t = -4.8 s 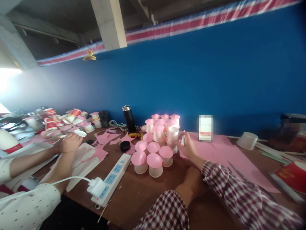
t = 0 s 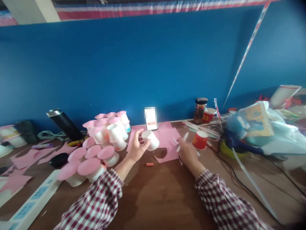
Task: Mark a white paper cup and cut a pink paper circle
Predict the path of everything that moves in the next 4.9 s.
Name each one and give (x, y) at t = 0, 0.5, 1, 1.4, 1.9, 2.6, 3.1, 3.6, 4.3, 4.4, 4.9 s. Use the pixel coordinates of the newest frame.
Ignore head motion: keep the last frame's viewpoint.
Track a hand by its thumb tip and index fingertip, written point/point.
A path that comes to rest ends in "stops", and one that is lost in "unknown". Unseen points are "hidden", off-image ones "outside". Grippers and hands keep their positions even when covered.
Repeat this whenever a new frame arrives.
white marker pen: (182, 142) (159, 157) (162, 154) (164, 155) (171, 148) (174, 147) (171, 148) (179, 139) (179, 135) (176, 139) (189, 160)
small orange-pink pen cap: (150, 165) (152, 160) (154, 155) (155, 157) hidden hidden hidden hidden hidden hidden (180, 138)
white paper cup: (151, 141) (135, 156) (136, 158) (137, 160) (134, 158) (135, 161) (130, 162) (123, 162) (115, 159) (113, 160) (115, 166)
left hand: (151, 139)/(146, 129) (135, 150)/(135, 143) (142, 158)/(138, 148) (144, 161)/(140, 149) (135, 151)/(139, 149) (140, 151)/(149, 150) (144, 159)/(140, 149) (136, 161)/(131, 150) (133, 158)/(123, 146) (133, 158)/(123, 146) (156, 172)/(159, 168)
right hand: (181, 147)/(178, 142) (152, 162)/(151, 156) (155, 157)/(154, 153) (156, 158)/(154, 153) (166, 150)/(164, 146) (172, 152)/(168, 145) (168, 150)/(165, 146) (177, 142)/(174, 138) (177, 140)/(175, 134) (178, 145)/(173, 138) (186, 163)/(179, 154)

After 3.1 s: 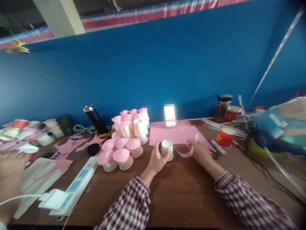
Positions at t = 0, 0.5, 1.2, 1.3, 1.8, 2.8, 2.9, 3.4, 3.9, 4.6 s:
white marker pen: (194, 144) (202, 135) (201, 131) (199, 136) (216, 156) (214, 153) (217, 153) (225, 150) (240, 131) (216, 140)
white paper cup: (167, 149) (159, 151) (155, 149) (154, 149) (158, 150) stops
red paper cup: (225, 137) (225, 137) (225, 137) (225, 137) (225, 137) (225, 137) (225, 137) (225, 137) (225, 136) (201, 148)
pink paper sheet with round cutout: (193, 135) (193, 135) (193, 135) (193, 135) (193, 135) (192, 143) (192, 145) (191, 165) (194, 169) (190, 173)
black-handled scissors: (211, 153) (211, 153) (211, 153) (211, 153) (207, 152) (206, 153) (208, 151) (214, 151) (220, 156) (220, 156)
left hand: (170, 151)/(165, 142) (162, 153)/(157, 143) (158, 151)/(150, 138) (158, 151)/(150, 138) (184, 164)/(187, 161) (204, 190)/(201, 172) (199, 192)/(197, 173) (183, 185)/(182, 178) (195, 202)/(195, 187) (194, 206)/(193, 191)
right hand: (190, 146)/(187, 142) (200, 139)/(196, 134) (200, 137)/(197, 131) (201, 142)/(195, 135) (212, 159)/(204, 150) (211, 159)/(206, 152) (213, 159)/(207, 151) (217, 152)/(215, 146) (224, 134)/(231, 126) (204, 147)/(206, 135)

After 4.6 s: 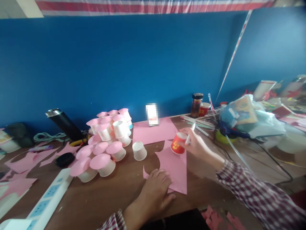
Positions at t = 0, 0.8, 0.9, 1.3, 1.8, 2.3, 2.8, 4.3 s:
white marker pen: (190, 134) (179, 140) (179, 140) (179, 141) (179, 141) (180, 140) (188, 118) (152, 142)
red paper cup: (179, 143) (170, 147) (170, 147) (169, 147) (170, 147) (170, 145) (171, 148) (174, 153)
pink paper sheet with round cutout: (172, 166) (173, 172) (173, 171) (176, 180) stops
left hand: (174, 196)/(173, 182) (173, 205)/(173, 187) (173, 205)/(173, 187) (167, 168)/(167, 159) (175, 172)/(178, 159) (169, 156)/(174, 145) (173, 158)/(175, 147) (172, 158)/(176, 149)
right hand: (181, 142)/(182, 131) (170, 149)/(170, 138) (169, 149)/(170, 138) (169, 150)/(171, 137) (170, 150)/(171, 137) (172, 148)/(172, 136) (185, 114)/(178, 119) (151, 145)/(155, 143)

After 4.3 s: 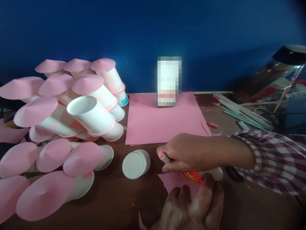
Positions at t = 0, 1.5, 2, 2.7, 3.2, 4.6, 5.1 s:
white marker pen: (165, 158) (169, 146) (185, 137) (209, 144) (236, 168) (232, 216) (198, 229)
red paper cup: (201, 176) (200, 170) (200, 169) (200, 168) (212, 176) (215, 188) (214, 195)
left hand: (202, 197)/(215, 184) (199, 196)/(214, 185) (201, 197)/(213, 185) (203, 196)/(214, 181) (200, 192)/(224, 182) (208, 187)/(211, 183) (211, 194)/(216, 189)
right hand: (164, 171)/(174, 164) (169, 156)/(180, 153) (180, 142)/(187, 144) (204, 148)/(206, 148) (226, 166)/(230, 170) (226, 210)/(229, 217) outside

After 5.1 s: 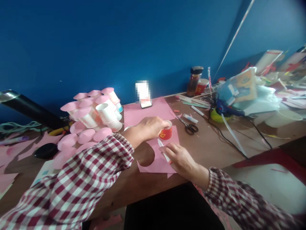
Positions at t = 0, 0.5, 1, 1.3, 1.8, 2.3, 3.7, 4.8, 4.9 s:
white marker pen: (164, 151) (158, 149) (158, 147) (159, 148) (171, 152) (177, 149) (189, 138) (187, 130) (184, 132)
red paper cup: (165, 130) (166, 131) (166, 131) (166, 131) (166, 130) (166, 130) (170, 107) (167, 107) (167, 107)
left hand: (162, 128)/(167, 129) (164, 128)/(168, 129) (162, 129)/(167, 130) (160, 128)/(166, 131) (160, 128)/(167, 129) (161, 127)/(166, 130) (174, 102)/(175, 101) (159, 143)/(154, 133) (159, 143)/(155, 135)
right hand: (165, 156)/(160, 152) (159, 151)/(158, 151) (159, 149)/(158, 148) (161, 150)/(160, 150) (174, 153)/(168, 150) (180, 151)/(173, 148) (189, 143)/(185, 137) (191, 137)/(188, 128) (189, 137)/(185, 132)

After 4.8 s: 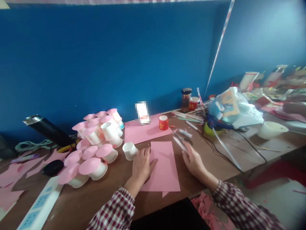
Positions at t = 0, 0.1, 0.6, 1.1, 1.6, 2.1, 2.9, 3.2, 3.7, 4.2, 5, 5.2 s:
white marker pen: (181, 144) (179, 146) (181, 131) (169, 130) (171, 132) (161, 133) (159, 137) (159, 139) (159, 140) (159, 141) (158, 145) (158, 146)
small orange-pink pen cap: (173, 127) (173, 127) hidden hidden hidden hidden (150, 144) (153, 144) (152, 144) (152, 144) (156, 147) (155, 148)
pink paper sheet with round cutout: (163, 167) (163, 167) (162, 171) (159, 172) stops
left hand: (155, 158)/(151, 148) (155, 158)/(152, 150) (153, 161)/(153, 154) (152, 160)/(154, 157) (152, 159)/(155, 157) (155, 145)/(149, 137) (149, 145)/(147, 142) (150, 145)/(150, 143) (147, 144)/(149, 143) (149, 145)/(150, 143) (151, 147)/(152, 145) (152, 147)/(153, 147)
right hand: (184, 151)/(182, 142) (183, 151)/(179, 146) (184, 134)/(183, 132) (172, 130)/(170, 130) (173, 130)/(169, 131) (153, 137)/(151, 129) (162, 135)/(161, 139) (163, 134)/(167, 141) (164, 134)/(167, 141) (163, 135)/(167, 142) (161, 139)/(164, 145) (160, 140)/(165, 146)

